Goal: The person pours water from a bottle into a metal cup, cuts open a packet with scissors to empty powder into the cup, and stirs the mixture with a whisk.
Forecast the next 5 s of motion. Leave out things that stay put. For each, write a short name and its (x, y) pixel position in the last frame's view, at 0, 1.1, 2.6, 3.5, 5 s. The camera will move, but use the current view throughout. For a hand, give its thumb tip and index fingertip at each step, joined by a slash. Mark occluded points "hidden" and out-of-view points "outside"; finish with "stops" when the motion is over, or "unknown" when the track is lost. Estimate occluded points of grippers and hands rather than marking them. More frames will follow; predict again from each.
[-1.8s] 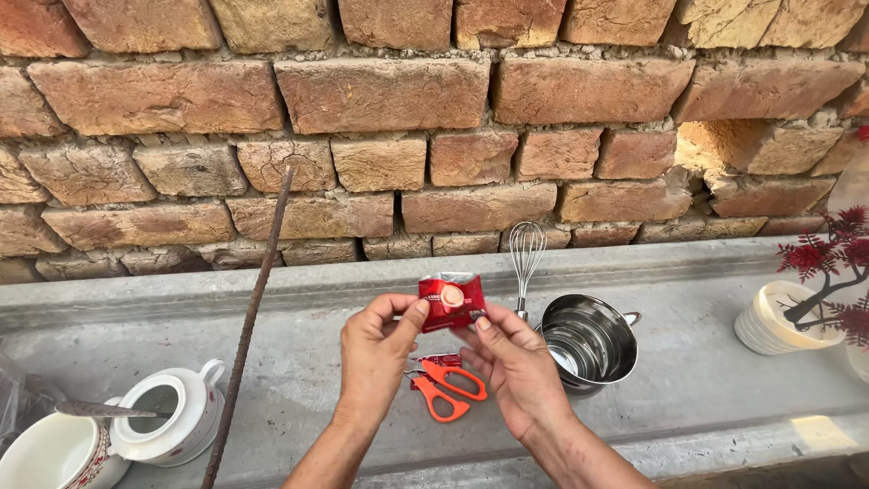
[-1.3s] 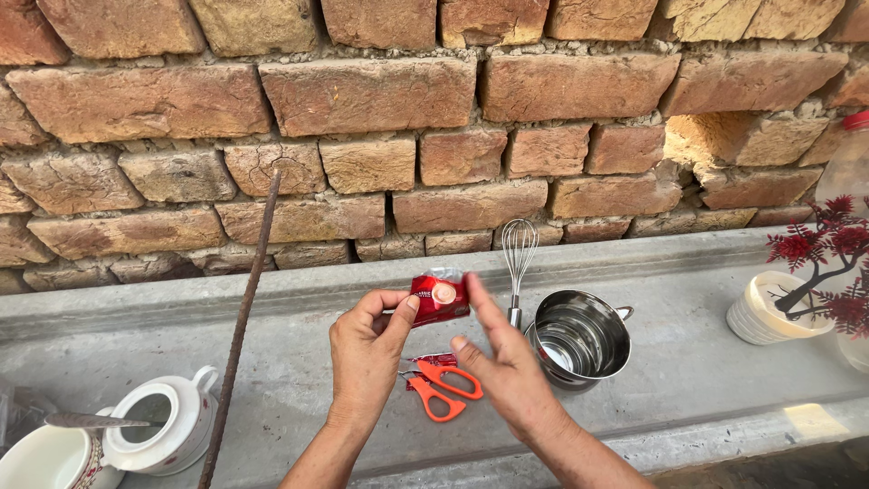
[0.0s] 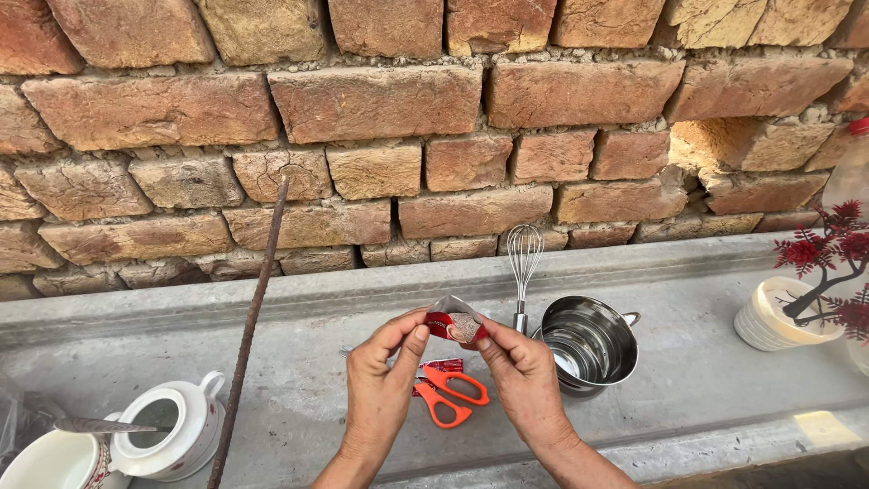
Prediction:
red powder packet: (455, 323) (460, 325) (455, 366) (488, 317) (584, 294)
left hand: (424, 330)/(429, 313) (425, 337)/(448, 307) (421, 350)/(424, 354) (412, 344)/(444, 272) (514, 367)/(502, 304)
right hand: (478, 340)/(470, 315) (482, 339)/(471, 323) (465, 372)/(448, 367) (498, 333)/(487, 332) (612, 290)/(599, 289)

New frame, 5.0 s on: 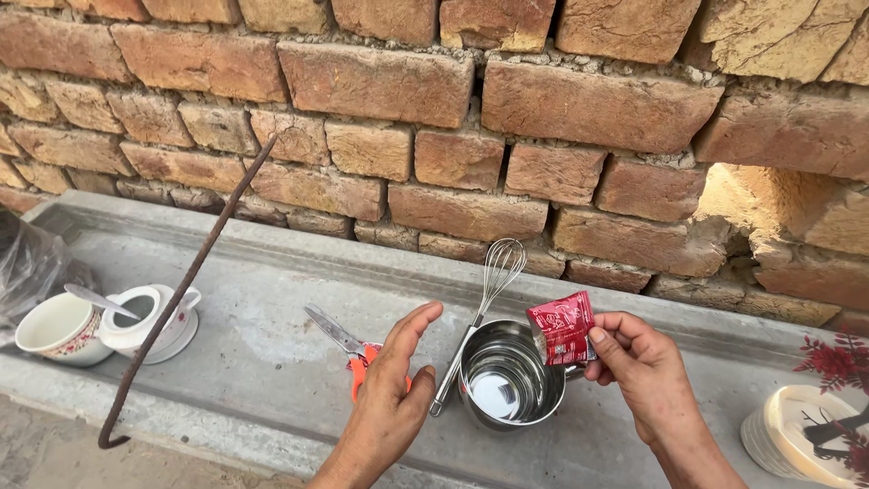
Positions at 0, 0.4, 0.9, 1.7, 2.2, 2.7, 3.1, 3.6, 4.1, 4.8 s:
red powder packet: (562, 329) (565, 327) (564, 331) (556, 335) (556, 335) (556, 334) (555, 332) (552, 333) stops
left hand: (429, 374)/(435, 306) (425, 367)/(434, 304) (427, 364)/(439, 302) (436, 369)/(454, 312) (469, 376)/(455, 318) (477, 388)/(472, 331) stops

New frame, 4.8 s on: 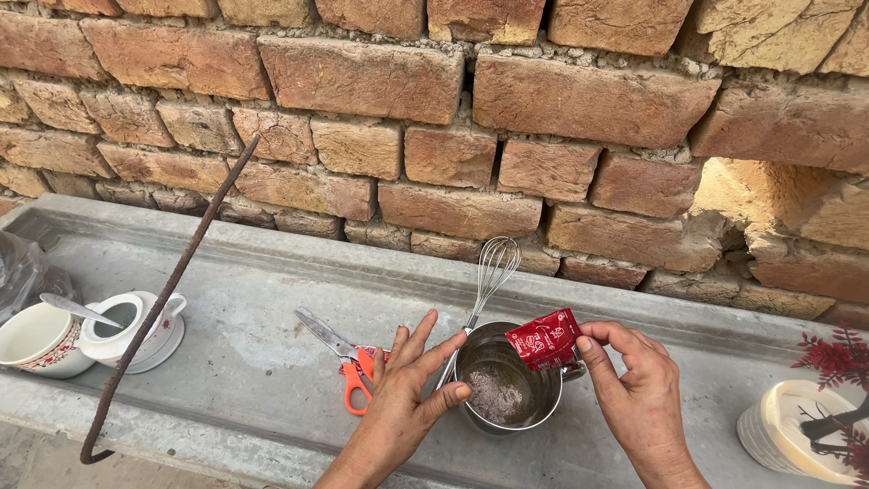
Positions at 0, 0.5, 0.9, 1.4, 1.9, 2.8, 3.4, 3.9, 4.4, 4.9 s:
red powder packet: (543, 340) (541, 342) (544, 341) (544, 342) (542, 342) (533, 348) (529, 353) (526, 358) stops
right hand: (579, 342)/(580, 332) (578, 346)/(579, 335) (580, 346)/(581, 335) (581, 345)/(583, 335) (579, 345)/(579, 334) (570, 348)/(566, 336) (565, 352)/(559, 336) stops

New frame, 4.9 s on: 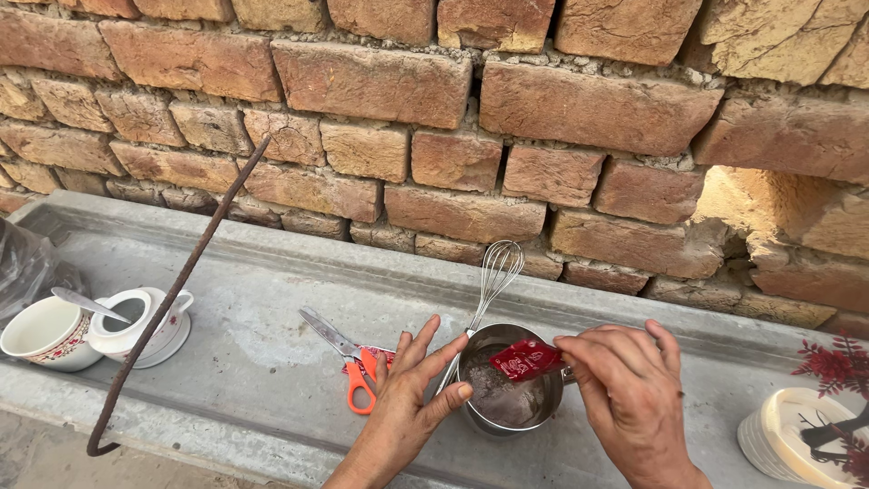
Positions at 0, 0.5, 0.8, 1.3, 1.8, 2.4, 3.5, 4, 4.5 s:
red powder packet: (525, 360) (527, 363) (529, 368) (532, 356) (521, 349) (506, 343) (510, 353) (516, 364) (518, 350)
left hand: (471, 389)/(467, 340) (472, 388)/(465, 339) (473, 388)/(466, 338) (471, 386)/(456, 319) (478, 415)/(495, 319) (485, 345)/(484, 331) (487, 375)/(484, 305) (490, 368)/(496, 356) (407, 323)/(411, 304)
right hand: (567, 360)/(561, 341) (567, 367)/(555, 342) (567, 371)/(548, 345) (565, 360)/(557, 331) (546, 357)/(538, 336) (545, 375)/(587, 294) (539, 380)/(536, 361) (527, 392)/(533, 356) (541, 372)/(545, 355)

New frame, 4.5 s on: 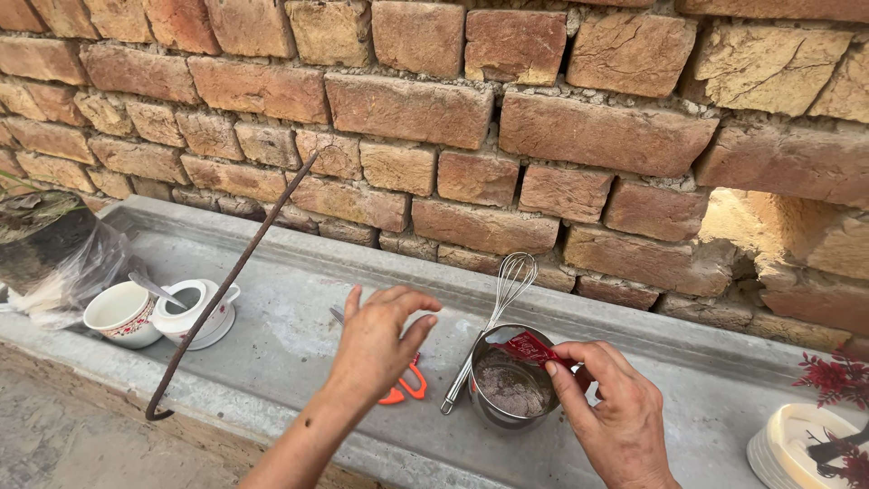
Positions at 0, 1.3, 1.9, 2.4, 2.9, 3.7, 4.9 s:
red powder packet: (532, 350) (368, 334) (347, 333) (302, 314) (320, 318) stops
metal whisk: (489, 329) (489, 329) (489, 329) (489, 329) (489, 329) (508, 352) (594, 326)
left hand: (432, 322)/(436, 306) (370, 305)/(371, 304) (328, 314)/(345, 302) (350, 334)/(369, 308) (397, 347)/(415, 336) (499, 372)/(507, 356) (523, 307)/(528, 250)
right hand: (553, 370)/(557, 355) (388, 346)/(394, 329) (392, 356)/(394, 341) (444, 396)/(447, 366) (448, 388)/(443, 350) (501, 417)/(489, 371) (568, 343)/(582, 288)

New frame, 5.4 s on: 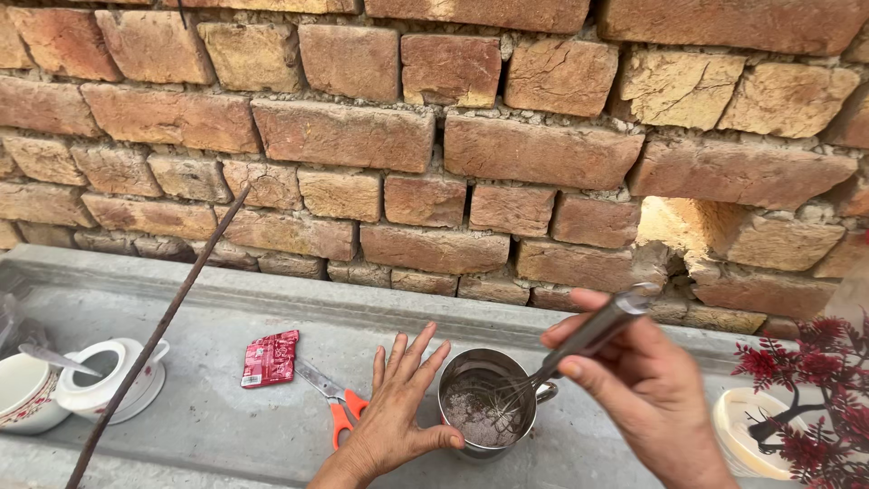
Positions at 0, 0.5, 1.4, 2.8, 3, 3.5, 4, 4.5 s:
metal whisk: (550, 367) (510, 387) (492, 387) (507, 390) (499, 390) (504, 388) (506, 388) (518, 391)
left hand: (461, 451)/(448, 346) (462, 449)/(447, 356) (457, 448)/(447, 355) (454, 437)/(446, 355) stops
right hand: (572, 367)/(576, 301) (512, 393)/(510, 338) (496, 392)/(499, 356) (507, 389)/(515, 351) (501, 389)/(509, 356) (503, 390)/(511, 344) (505, 385)/(516, 345) (526, 372)/(539, 312)

